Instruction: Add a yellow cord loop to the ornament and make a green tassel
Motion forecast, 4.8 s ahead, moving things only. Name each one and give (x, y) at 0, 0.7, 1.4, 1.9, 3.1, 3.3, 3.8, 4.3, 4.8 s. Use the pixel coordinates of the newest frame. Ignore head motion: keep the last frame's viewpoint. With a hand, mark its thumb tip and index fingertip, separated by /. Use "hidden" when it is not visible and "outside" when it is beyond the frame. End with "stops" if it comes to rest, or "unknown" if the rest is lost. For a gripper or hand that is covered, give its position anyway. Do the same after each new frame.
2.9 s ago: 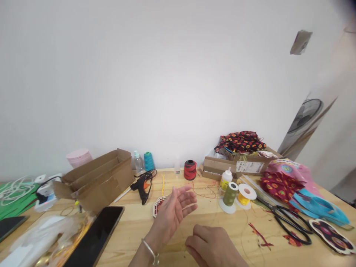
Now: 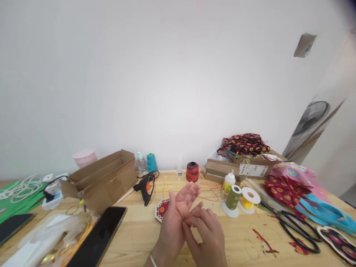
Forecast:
green thread strand wound into loops: (183, 215) (187, 221) (200, 216) (200, 206) (210, 222) (211, 224) (180, 213) (183, 217) (189, 223)
left hand: (171, 190)/(190, 182) (187, 204)/(192, 186) (205, 216)/(214, 233) (200, 204)/(205, 220) unknown
right hand: (189, 221)/(186, 225) (211, 215)/(204, 205) (204, 202)/(195, 211) (199, 192)/(191, 201) (206, 215)/(204, 222) (206, 218)/(203, 225) unknown

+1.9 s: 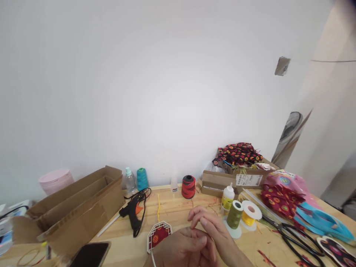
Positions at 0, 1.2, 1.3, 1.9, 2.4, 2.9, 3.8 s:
green thread strand wound into loops: (205, 236) (217, 256) (219, 259) (182, 249) (185, 255) (193, 264) (185, 249)
right hand: (203, 217)/(194, 231) (212, 246)/(209, 256) (212, 252)/(209, 260) unknown

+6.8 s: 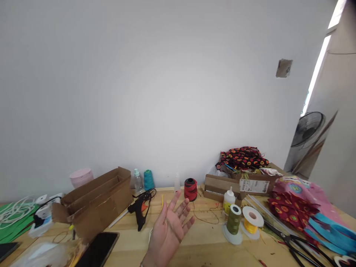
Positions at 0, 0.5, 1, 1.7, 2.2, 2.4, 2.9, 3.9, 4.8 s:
green thread strand wound into loops: (174, 231) (187, 232) (186, 226) (194, 254) (178, 220) (173, 217) (180, 228) (177, 233) (189, 244)
left hand: (169, 200)/(178, 189) (188, 198)/(203, 193) (183, 196)/(202, 197) (194, 222)/(224, 264) (167, 196)/(187, 188) (159, 196)/(178, 186) (171, 202)/(192, 199) (163, 206)/(184, 201) (182, 209)/(203, 217)

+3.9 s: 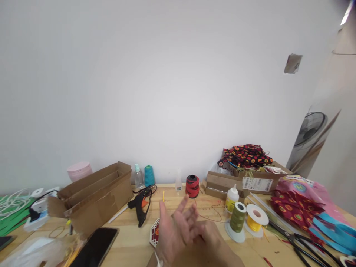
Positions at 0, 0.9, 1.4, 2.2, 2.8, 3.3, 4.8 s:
green thread strand wound into loops: (179, 230) (192, 241) (195, 250) (187, 244) (173, 237) (180, 233) (186, 233)
left hand: (164, 202)/(187, 197) (184, 206)/(206, 214) (191, 213)/(222, 253) (191, 211)/(211, 226) (180, 215)/(192, 233) (175, 206)/(187, 195) (189, 207)/(204, 214)
right hand: (189, 231)/(189, 243) (188, 232)/(188, 231) (196, 222)/(196, 225) (235, 203)/(230, 203) (205, 211)/(200, 203) unknown

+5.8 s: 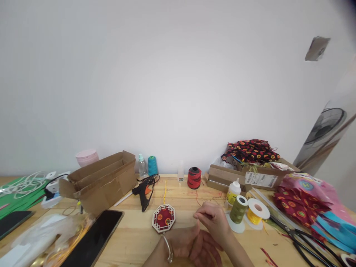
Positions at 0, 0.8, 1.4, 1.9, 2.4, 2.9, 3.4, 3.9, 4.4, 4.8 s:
green thread strand wound into loops: (194, 243) (176, 212) (198, 211) (175, 227) (161, 233) (166, 226) (173, 221) (181, 208) hidden hidden
left hand: (197, 213)/(222, 252) (171, 188)/(180, 179) (197, 186)/(201, 215) (173, 211)/(175, 241) (166, 212)/(166, 243) (167, 212)/(166, 242) (172, 206)/(174, 235) (181, 194)/(189, 216) (191, 210)/(195, 240) (188, 209)/(194, 240)
right hand: (194, 213)/(196, 220) (194, 212)/(193, 218) (249, 164)/(245, 165) unknown

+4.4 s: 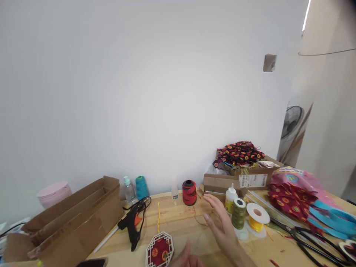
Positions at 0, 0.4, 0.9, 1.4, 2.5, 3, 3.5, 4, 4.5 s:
green thread strand wound into loops: hidden hidden hidden (178, 247) (193, 261) (198, 266) (177, 249) (180, 248) (196, 265)
left hand: (191, 234)/outside (187, 234)/outside (192, 238)/outside (182, 217)/(191, 227) (187, 225)/(216, 240) outside (158, 222)/(179, 210) (171, 216)/(190, 209) (188, 225)/(221, 246)
right hand: (206, 215)/(203, 197) (193, 240)/(182, 250) (200, 222)/(197, 210) (191, 240)/(187, 254) (198, 244)/(197, 252) (196, 245)/(197, 248) (193, 250)/(191, 259) (191, 256)/(188, 261) (197, 241)/(196, 244)

